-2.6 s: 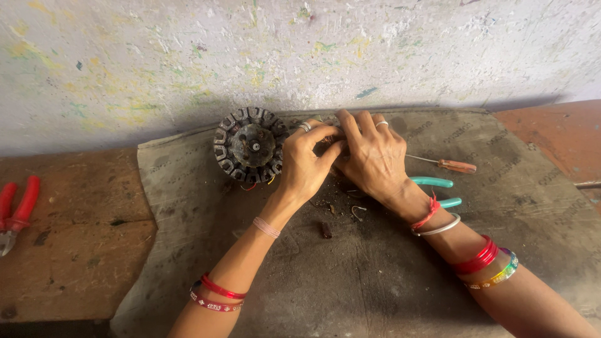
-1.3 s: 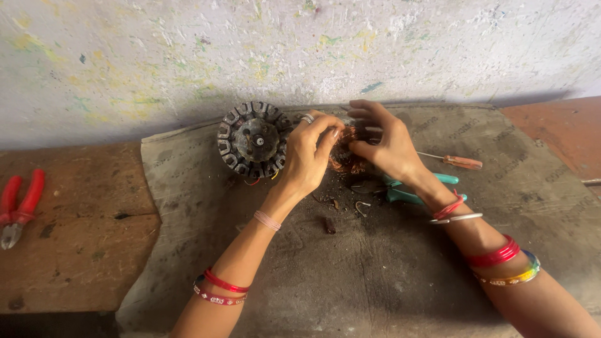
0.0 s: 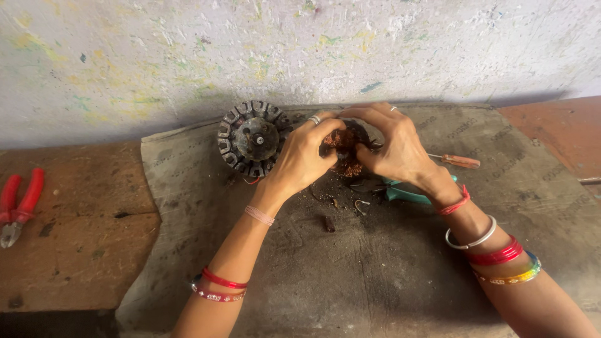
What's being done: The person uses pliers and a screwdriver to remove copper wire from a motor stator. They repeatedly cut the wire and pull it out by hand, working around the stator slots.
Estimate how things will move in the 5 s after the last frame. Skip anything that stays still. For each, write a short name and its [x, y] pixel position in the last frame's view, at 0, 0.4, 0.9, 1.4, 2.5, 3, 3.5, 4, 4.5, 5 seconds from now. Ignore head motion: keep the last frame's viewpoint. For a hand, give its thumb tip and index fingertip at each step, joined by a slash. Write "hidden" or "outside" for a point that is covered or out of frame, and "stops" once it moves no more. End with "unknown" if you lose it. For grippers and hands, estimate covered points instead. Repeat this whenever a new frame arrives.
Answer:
small motor stator with copper windings: [346, 147] [347, 148] [346, 147] [347, 145] [338, 142] [343, 147] [347, 147] [348, 136] [344, 135] [341, 139]
left hand: [332, 153]/[340, 127] [335, 147]/[338, 121] [339, 148]/[335, 126] [336, 144]/[332, 121] [350, 143]/[325, 107] [346, 152]/[340, 118] [343, 152]/[339, 112] [346, 140]/[344, 141] [336, 128]/[336, 111] [343, 140]/[333, 111]
right hand: [363, 147]/[347, 113] [359, 148]/[348, 116] [361, 146]/[350, 114] [358, 143]/[346, 105] [364, 125]/[352, 104] [361, 123]/[354, 109] [365, 130]/[360, 122] [356, 137]/[352, 105] [365, 130]/[365, 105] [352, 136]/[353, 108]

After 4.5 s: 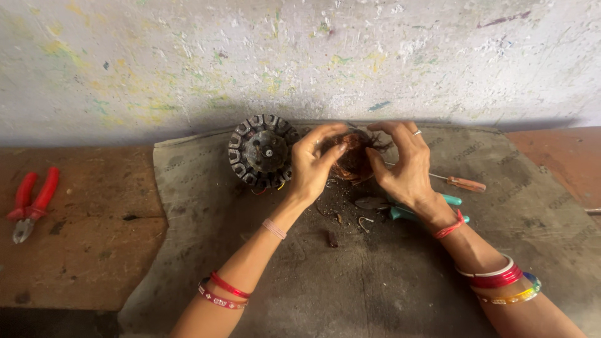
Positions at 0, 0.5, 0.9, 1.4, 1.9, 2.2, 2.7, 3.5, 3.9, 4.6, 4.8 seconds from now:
small motor stator with copper windings: [351, 155] [348, 159] [348, 162] [348, 163] [353, 163] stops
teal-handled cutting pliers: [404, 207] [404, 207] [404, 207] [404, 207] [404, 207] [404, 207] [400, 210] [393, 203] [389, 202] stops
left hand: [344, 148]/[344, 132] [349, 160]/[341, 131] [350, 164]/[348, 132] [352, 161]/[351, 139] [351, 162]/[351, 144] [352, 160]/[351, 148] [350, 155]/[355, 145] [349, 155]/[357, 145] [350, 157]/[359, 147] [355, 158]/[363, 149] [352, 155]/[357, 148]
right hand: [372, 152]/[373, 128] [359, 157]/[361, 130] [357, 160]/[354, 123] [361, 156]/[353, 128] [414, 140]/[403, 134] [410, 236]/[394, 195] [420, 217]/[416, 198] [396, 212]/[390, 213] [389, 210]/[386, 206] [379, 222]/[383, 223] [372, 219]/[382, 223]

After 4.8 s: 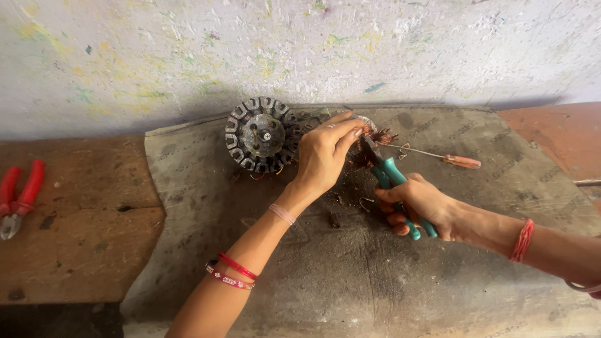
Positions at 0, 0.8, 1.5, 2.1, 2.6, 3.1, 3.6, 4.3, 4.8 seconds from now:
small motor stator with copper windings: [361, 142] [350, 139] [343, 137] [341, 135] [346, 137] [351, 142] [354, 142] [346, 136] [352, 137]
teal-handled cutting pliers: [393, 182] [392, 183] [384, 181] [381, 183] [384, 189] [395, 184] [405, 189] stops
left hand: [355, 132]/[360, 126] [359, 148]/[352, 111] [352, 148]/[345, 107] [351, 145]/[341, 104] [358, 149]/[350, 108] [356, 154]/[351, 116] [360, 149]/[357, 116] [349, 142]/[347, 133] [349, 136]/[350, 130]
right hand: [377, 195]/[387, 199] [384, 186]/[384, 203] [376, 180]/[376, 193] [374, 186]/[369, 203] [366, 208]/[381, 214] [383, 196]/[395, 209] [393, 185]/[405, 161] [361, 132]/[360, 120] [369, 132]/[362, 128]

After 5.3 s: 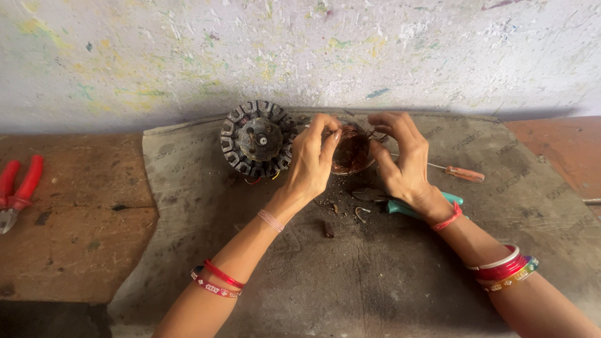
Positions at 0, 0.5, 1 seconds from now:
left hand: [340, 128]/[335, 129] [342, 137]/[347, 135] [348, 138]/[344, 139]

